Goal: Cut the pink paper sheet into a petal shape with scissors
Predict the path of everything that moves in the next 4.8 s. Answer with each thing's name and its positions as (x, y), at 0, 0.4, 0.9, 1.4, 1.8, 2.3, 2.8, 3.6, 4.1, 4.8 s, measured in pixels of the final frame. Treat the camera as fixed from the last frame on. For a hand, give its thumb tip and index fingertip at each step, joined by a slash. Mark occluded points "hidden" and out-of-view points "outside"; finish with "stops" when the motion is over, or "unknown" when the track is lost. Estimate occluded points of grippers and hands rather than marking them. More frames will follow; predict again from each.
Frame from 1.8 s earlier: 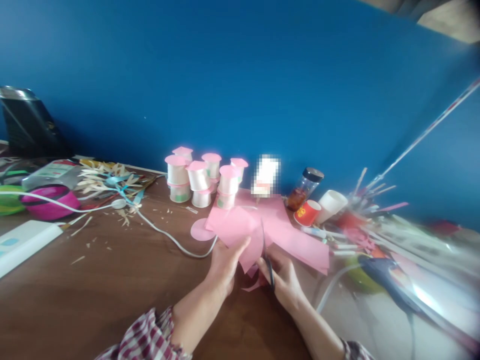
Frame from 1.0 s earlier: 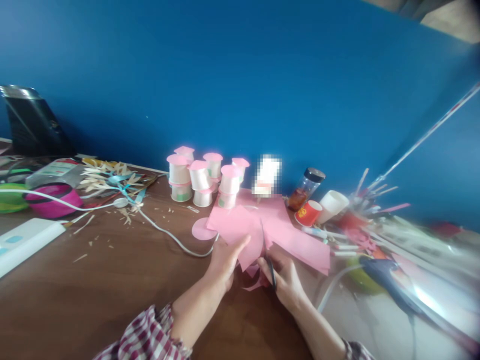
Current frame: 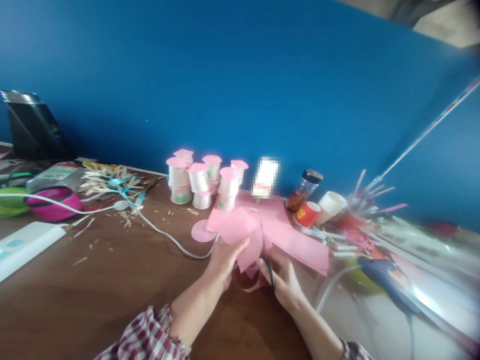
black-handled scissors: (266, 258) (266, 258) (266, 258) (265, 257) (266, 258) (265, 258) (266, 257) (266, 258) (266, 257) (280, 248)
left hand: (251, 235)/(245, 226) (251, 236)/(245, 227) (250, 235)/(245, 227) (249, 236)/(243, 226) (248, 234)/(243, 227) (248, 235)/(242, 226) (249, 236)/(243, 227) (249, 237)/(244, 227) (249, 236)/(242, 226) (252, 241)/(250, 236)
right hand: (257, 261)/(261, 272) (257, 261)/(262, 273) (258, 262)/(263, 273) (257, 263)/(262, 273) (257, 263)/(262, 273) (257, 262)/(257, 267) (257, 261)/(257, 268) (257, 261)/(259, 273) (257, 261)/(261, 274) (267, 251)/(268, 242)

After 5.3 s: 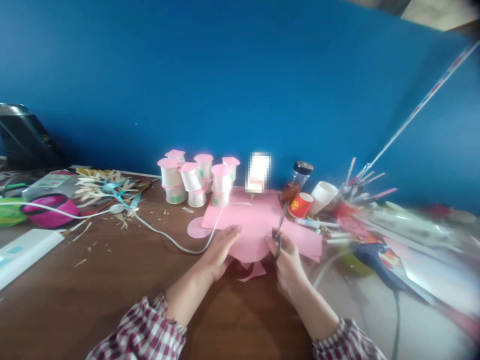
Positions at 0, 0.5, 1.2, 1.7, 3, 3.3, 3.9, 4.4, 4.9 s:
small pink paper sheet: (251, 238) (256, 231) (254, 230) (255, 230) (239, 224) (229, 220) stops
black-handled scissors: (279, 234) (282, 235) (281, 234) (280, 234) (264, 237) (253, 247) stops
left hand: (242, 230)/(247, 230) (254, 240)/(255, 237) (253, 239)/(255, 237) (256, 240)/(253, 243) (244, 230)/(244, 226) (235, 225)/(236, 225) (237, 228)/(237, 232) stops
right hand: (266, 237)/(270, 230) (270, 233)/(275, 226) (269, 234)/(274, 225) (268, 233)/(272, 225) (253, 244)/(256, 234) (247, 249)/(243, 246) (246, 249)/(242, 251) (245, 251)/(243, 258) (244, 252)/(240, 250)

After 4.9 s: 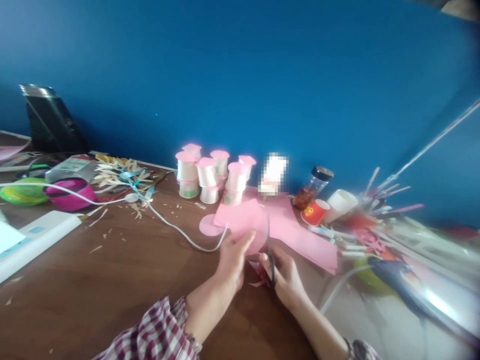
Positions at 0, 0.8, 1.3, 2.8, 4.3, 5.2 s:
right hand: (261, 256)/(255, 253) (261, 256)/(256, 257) (261, 257)/(258, 254) (262, 257)/(262, 261) (263, 258)/(261, 257) (265, 257)/(261, 255)

